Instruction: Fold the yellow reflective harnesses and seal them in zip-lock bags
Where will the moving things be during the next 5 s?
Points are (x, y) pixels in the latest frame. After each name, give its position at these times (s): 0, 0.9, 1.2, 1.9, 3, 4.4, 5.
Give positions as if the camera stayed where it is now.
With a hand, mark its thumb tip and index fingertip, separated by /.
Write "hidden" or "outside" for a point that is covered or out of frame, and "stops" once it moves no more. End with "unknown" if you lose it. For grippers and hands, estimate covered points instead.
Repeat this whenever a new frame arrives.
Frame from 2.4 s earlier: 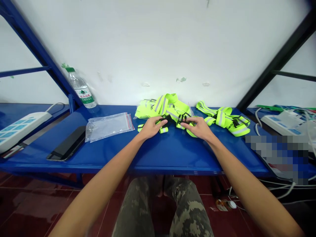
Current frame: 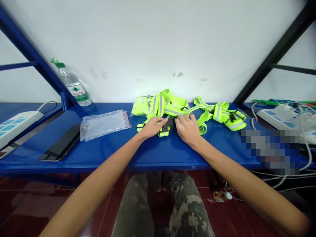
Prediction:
yellow reflective harness: (170, 115) (171, 112) (170, 113) (169, 111) (168, 110) (184, 59) (177, 116)
left hand: (170, 119)/(163, 128) (171, 120)/(170, 125) (170, 119)/(171, 121) (164, 108)/(165, 107) (163, 89)/(165, 96) (146, 37)/(132, 24) (159, 136)/(155, 126)
right hand: (178, 122)/(177, 124) (179, 121)/(175, 114) (178, 121)/(178, 116) (190, 116)/(187, 114) unknown

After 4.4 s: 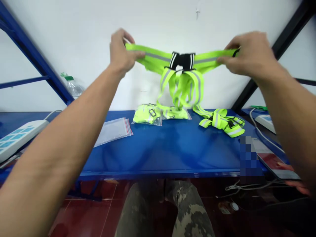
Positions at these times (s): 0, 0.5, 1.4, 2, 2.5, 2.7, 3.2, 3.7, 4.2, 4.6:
yellow reflective harness: (182, 72) (177, 123) (173, 123) (177, 133) (176, 133) (176, 133) (172, 131) (168, 132) (171, 133) (172, 130)
left hand: (147, 56)/(135, 45) (160, 143)/(156, 133) (159, 96)/(151, 97) (179, 127)/(178, 122) (172, 112)/(171, 109) (179, 130)/(176, 128) (164, 115)/(166, 109) (156, 100)/(152, 97) (182, 143)/(180, 135) (177, 140)/(180, 132)
right hand: (215, 61)/(223, 58) (199, 141)/(194, 136) (197, 144)/(191, 141) (183, 147)/(180, 139) (182, 147)/(179, 141) (182, 146)/(178, 140) (182, 147)/(180, 145) (184, 149)/(178, 146) (184, 147)/(179, 146) (193, 142)/(200, 141)

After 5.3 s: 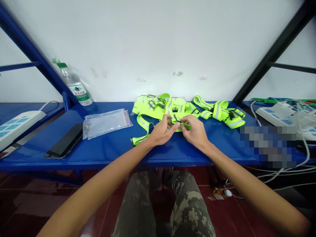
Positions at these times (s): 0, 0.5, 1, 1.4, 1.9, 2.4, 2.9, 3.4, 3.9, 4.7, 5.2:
yellow reflective harness: (171, 120) (171, 119) (170, 120) (167, 119) (175, 118) (176, 118) (175, 117) (176, 118) (176, 121) (176, 124) (175, 123)
left hand: (179, 125)/(174, 120) (173, 128)/(173, 128) (165, 137)/(168, 126) (137, 141)/(148, 119) (167, 120)/(173, 115) (173, 127)/(178, 122) (178, 133)/(178, 127) (178, 136)/(176, 128) (179, 130)/(176, 128) (172, 127)/(174, 127) (175, 126)/(173, 121)
right hand: (183, 124)/(180, 123) (178, 130)/(174, 131) (176, 133)/(171, 132) (177, 133)/(172, 132) (178, 134)/(172, 134) (181, 134)/(181, 130) (182, 133)/(177, 129) (183, 133)/(179, 126) (183, 133)/(180, 128) (184, 133)/(180, 133) (179, 140)/(175, 133)

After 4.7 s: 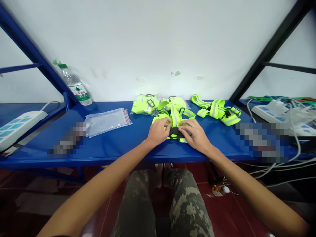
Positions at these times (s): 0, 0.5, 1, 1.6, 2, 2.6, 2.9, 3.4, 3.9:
left hand: (170, 125)/(171, 125) (172, 124)/(170, 119) (172, 130)/(168, 128) (171, 123)/(165, 126) (169, 122)/(165, 120) (172, 123)/(166, 117) (174, 126)/(170, 121) (168, 114)/(165, 118) (166, 114)/(167, 113)
right hand: (181, 130)/(177, 130) (176, 137)/(172, 131) (177, 133)/(173, 128) (174, 127)/(179, 129) (173, 124)/(173, 125) (174, 136)/(172, 127) (178, 126)/(175, 122) (178, 115)/(178, 116) (177, 114)/(176, 110)

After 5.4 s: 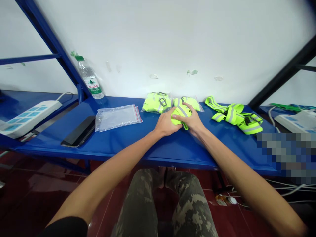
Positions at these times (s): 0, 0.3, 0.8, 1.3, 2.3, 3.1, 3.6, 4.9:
yellow reflective harness: (181, 115) (180, 115) (181, 114) (173, 108) (180, 107) (195, 106) (193, 106) (188, 109)
clear zip-lock bag: (118, 117) (118, 117) (118, 117) (118, 117) (139, 124) (153, 114) (151, 110) (152, 116)
left hand: (180, 125)/(178, 108) (188, 131)/(182, 108) (186, 129)/(178, 103) (168, 114)/(167, 100) (162, 116)/(163, 104) (175, 110)/(181, 97) (173, 109)/(168, 94) (175, 109)/(174, 97)
right hand: (173, 116)/(182, 102) (173, 114)/(180, 105) (174, 117)/(178, 104) (163, 111)/(171, 100) (181, 106)/(188, 97) (194, 106)/(203, 94) (194, 106)/(200, 95) (186, 107)/(185, 103)

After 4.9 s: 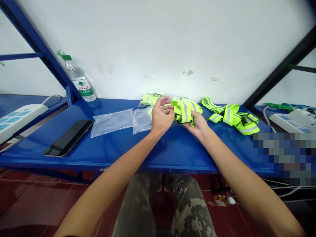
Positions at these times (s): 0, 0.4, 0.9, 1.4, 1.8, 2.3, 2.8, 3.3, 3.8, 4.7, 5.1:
clear zip-lock bag: (147, 119) (147, 121) (149, 119) (149, 118) (150, 113) (156, 117) (154, 115) (154, 115) (150, 110) (153, 111) (153, 111)
left hand: (171, 111)/(170, 99) (177, 110)/(176, 108) (176, 119)/(173, 103) (169, 113)/(169, 103) (168, 109)/(172, 104) (177, 116)/(182, 112) (176, 113)/(180, 108) (174, 112)/(172, 102) (189, 121)/(182, 105) (180, 124)/(180, 102) (185, 127)/(183, 100)
right hand: (183, 109)/(182, 104) (183, 107)/(181, 105) (181, 113)/(186, 103) (181, 114)/(185, 105) (179, 118)/(180, 109) (181, 113)/(183, 108) (178, 116)/(180, 108) (178, 116)/(180, 108) (182, 112)/(185, 106) (185, 105)/(182, 103) (178, 120)/(178, 109)

